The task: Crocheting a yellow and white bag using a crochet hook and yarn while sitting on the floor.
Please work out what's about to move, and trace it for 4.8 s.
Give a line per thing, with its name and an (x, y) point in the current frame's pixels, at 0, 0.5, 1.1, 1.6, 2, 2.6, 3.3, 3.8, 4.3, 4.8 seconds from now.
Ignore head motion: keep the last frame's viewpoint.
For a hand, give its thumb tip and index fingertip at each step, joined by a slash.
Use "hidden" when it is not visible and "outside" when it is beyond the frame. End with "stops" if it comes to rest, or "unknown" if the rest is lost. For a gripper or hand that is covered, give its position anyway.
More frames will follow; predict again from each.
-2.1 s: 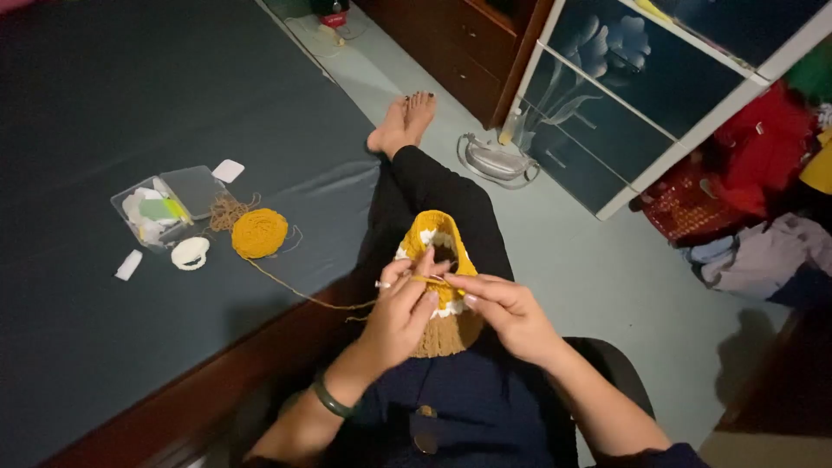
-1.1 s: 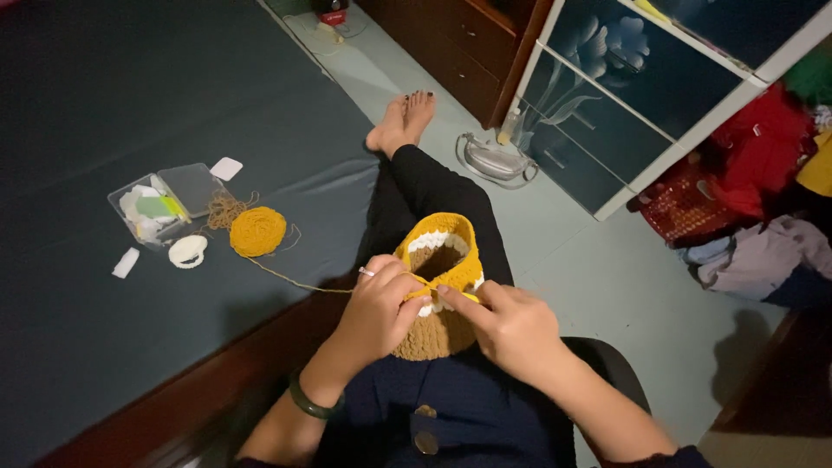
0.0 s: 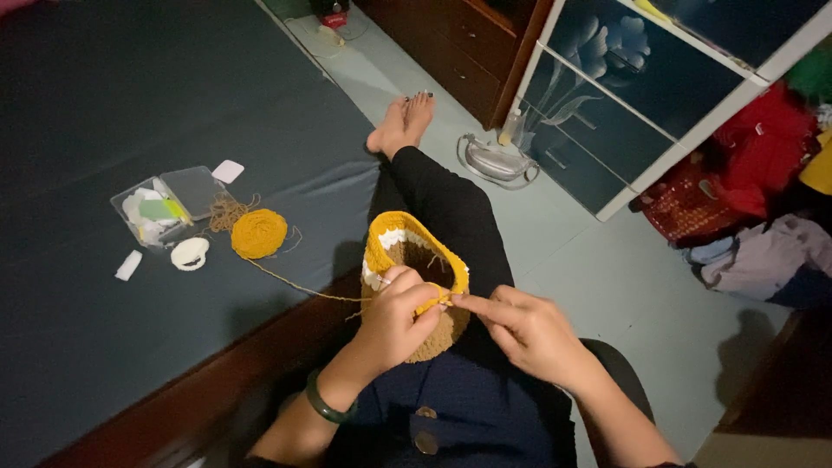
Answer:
yellow, white and tan crocheted bag: (416, 283) (417, 283) (431, 285) (434, 287) (433, 286) (430, 286) (438, 289) (439, 287) (442, 280) (446, 287)
yellow-handled crochet hook: (463, 300) (457, 296) (478, 300) (493, 306) (477, 305) (469, 304) (492, 311) (481, 310) (462, 287) (484, 306)
left hand: (439, 309)/(445, 303) (448, 304)/(444, 283) (448, 315)/(439, 265) (451, 325)/(456, 304) (451, 323)/(458, 283) (450, 314)/(444, 309) (453, 332)/(443, 327) (459, 325)/(460, 279) (441, 302)/(438, 259) (440, 312)/(440, 305)
right hand: (493, 322)/(455, 301) (479, 307)/(450, 292) (485, 299)/(475, 297) (507, 303)/(492, 309) (490, 310)/(463, 295) (478, 315)/(467, 298) (512, 321)/(491, 307) (492, 314)/(466, 295) (471, 301)/(449, 275) (495, 309)/(458, 300)

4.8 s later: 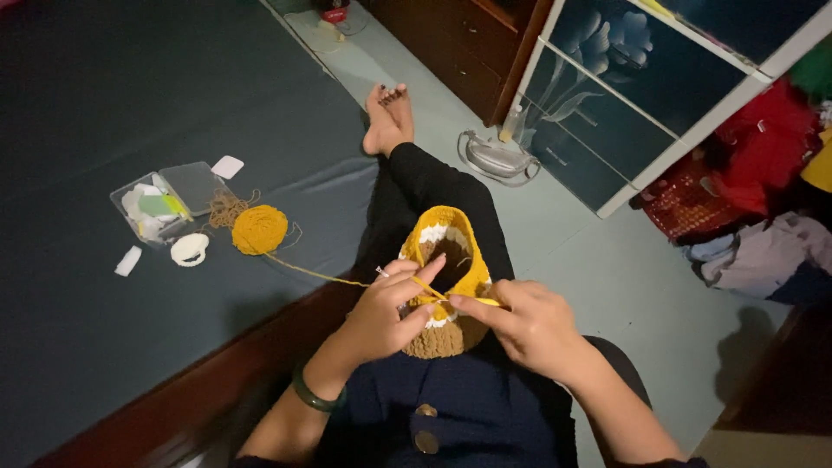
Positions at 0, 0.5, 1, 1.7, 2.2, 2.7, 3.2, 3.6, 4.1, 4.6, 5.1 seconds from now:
yellow, white and tan crocheted bag: (443, 283) (447, 281) (429, 280) (421, 282) (426, 278) (430, 282) stops
yellow-handled crochet hook: (481, 302) (481, 301) (452, 306) (456, 299) (459, 291) (480, 295) (489, 303) (456, 300) (465, 294) (481, 299) (498, 314)
left hand: (438, 308)/(438, 301) (432, 309)/(447, 281) (439, 311)/(430, 298) (439, 313)/(438, 305) (444, 295)/(440, 258) (449, 314)/(443, 263) (446, 321)/(453, 272) (451, 309)/(452, 295) (449, 305)/(444, 292) (455, 318)/(448, 310) (448, 331)/(454, 319)
right hand: (492, 305)/(456, 296) (487, 317)/(457, 294) (458, 317)/(447, 302) (480, 315)/(448, 291) (476, 307)/(450, 286) (495, 292)/(479, 296) (498, 302)/(482, 302) (477, 308)/(448, 290) (471, 303)/(459, 285) (499, 296)/(481, 296) (507, 310)/(493, 313)

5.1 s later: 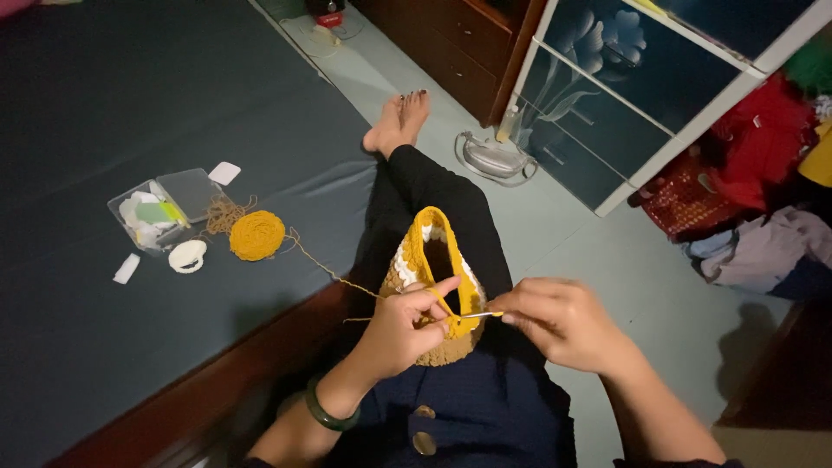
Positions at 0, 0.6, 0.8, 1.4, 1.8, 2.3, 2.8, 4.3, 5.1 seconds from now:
yellow-handled crochet hook: (497, 313) (451, 303) (456, 285) (480, 300) (475, 303) (451, 302) (483, 307) (482, 308) (457, 308)
left hand: (447, 331)/(453, 319) (442, 313)/(447, 277) (437, 303)/(433, 255) (433, 312)/(433, 304) (428, 311)/(436, 300) (429, 307)/(427, 295) (436, 314)/(441, 297) (443, 327)/(453, 302) (443, 319)/(453, 292)
right hand: (505, 310)/(492, 313) (474, 310)/(442, 295) (476, 306)/(443, 276) (489, 299)/(453, 294) (486, 312)/(454, 300) (457, 311)/(445, 295) (493, 321)/(455, 298) (500, 322)/(483, 305) (476, 324)/(445, 299)

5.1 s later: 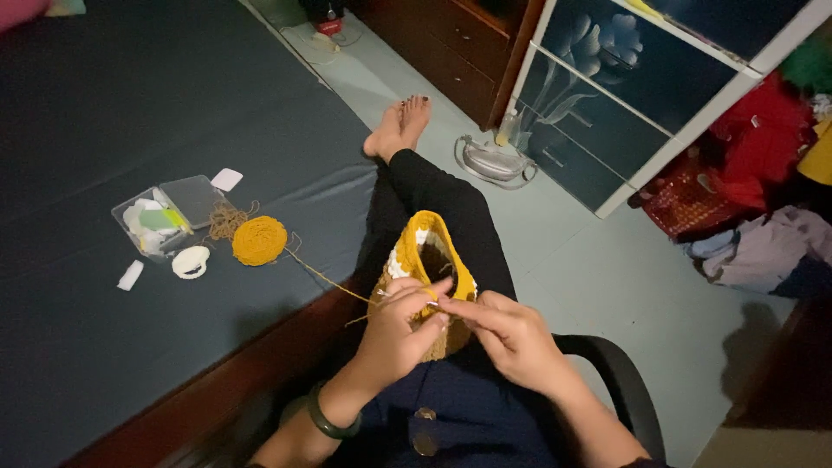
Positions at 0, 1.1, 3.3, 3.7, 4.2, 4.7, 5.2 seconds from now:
yellow, white and tan crocheted bag: (428, 285) (427, 287) (411, 287) (414, 290) (410, 290) (416, 294) (421, 297)
yellow-handled crochet hook: (455, 311) (489, 309) (399, 256) (417, 260) (413, 251) (426, 257) (439, 256)
left hand: (442, 322)/(451, 296) (444, 328)/(451, 317) (373, 281)/(369, 286) (382, 284)/(378, 291) (381, 277)/(376, 292) (386, 275)/(385, 302) (405, 275)/(396, 288)
right hand: (475, 327)/(443, 302) (509, 321)/(490, 308) outside (435, 256)/(420, 250) (419, 266)/(423, 274) (434, 276)/(435, 289) (460, 291)/(464, 268)

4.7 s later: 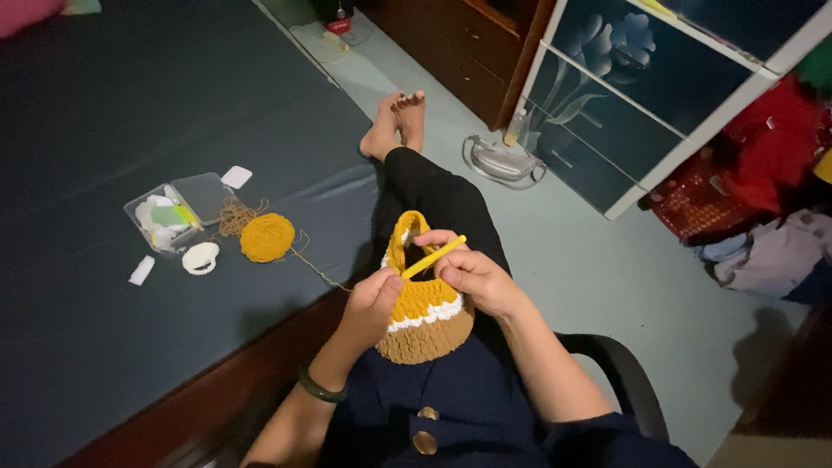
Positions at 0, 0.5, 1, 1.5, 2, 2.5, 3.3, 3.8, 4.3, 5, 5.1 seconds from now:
yellow, white and tan crocheted bag: (424, 292) (429, 295) (411, 279) (407, 279) (410, 280) (417, 275) (435, 281) (436, 276) (434, 274) (433, 279) (432, 280)
yellow-handled crochet hook: (434, 256) (447, 255) (391, 234) (388, 234) (404, 243) (486, 251) (476, 260) (467, 257) (463, 259) stops
left hand: (395, 273)/(393, 300) (413, 273)/(404, 287) (363, 256)/(363, 277) (356, 256)/(360, 279) (370, 262)/(369, 286) (453, 247)/(449, 258) (460, 245)/(456, 257) (427, 246)/(448, 232) (422, 279)/(421, 267) (427, 273)/(450, 268) (422, 275)/(445, 269)
right hand: (441, 275)/(443, 287) (467, 290)/(472, 268) (459, 311)/(479, 257) (431, 330)/(455, 262) (434, 336)/(463, 262) (503, 259)/(518, 236) (482, 267)/(464, 251) (475, 267)/(456, 246) (468, 268)/(455, 247) (472, 273)/(461, 247) (473, 275)/(461, 251)

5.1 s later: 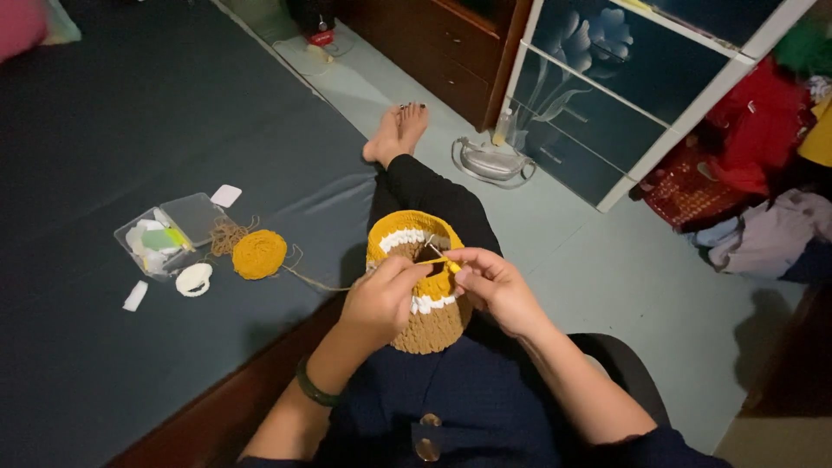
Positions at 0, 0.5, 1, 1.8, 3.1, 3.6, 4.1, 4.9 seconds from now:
yellow-handled crochet hook: (452, 265) (463, 277) (463, 286) (465, 291) (467, 294) (458, 287) (477, 291) (483, 291)
left hand: (409, 277)/(431, 270) (439, 300)/(442, 285) (434, 302)/(436, 296) (434, 301)/(434, 294) (445, 304)/(436, 300) (448, 293)/(436, 263) (449, 312)/(438, 267) (450, 313)/(451, 294)
right hand: (460, 274)/(448, 251) (469, 285)/(454, 269) (480, 289)/(452, 281) (492, 302)/(456, 288) (474, 301)/(448, 286) (467, 298)/(446, 282) (482, 294)/(474, 293) (490, 290)/(469, 286)

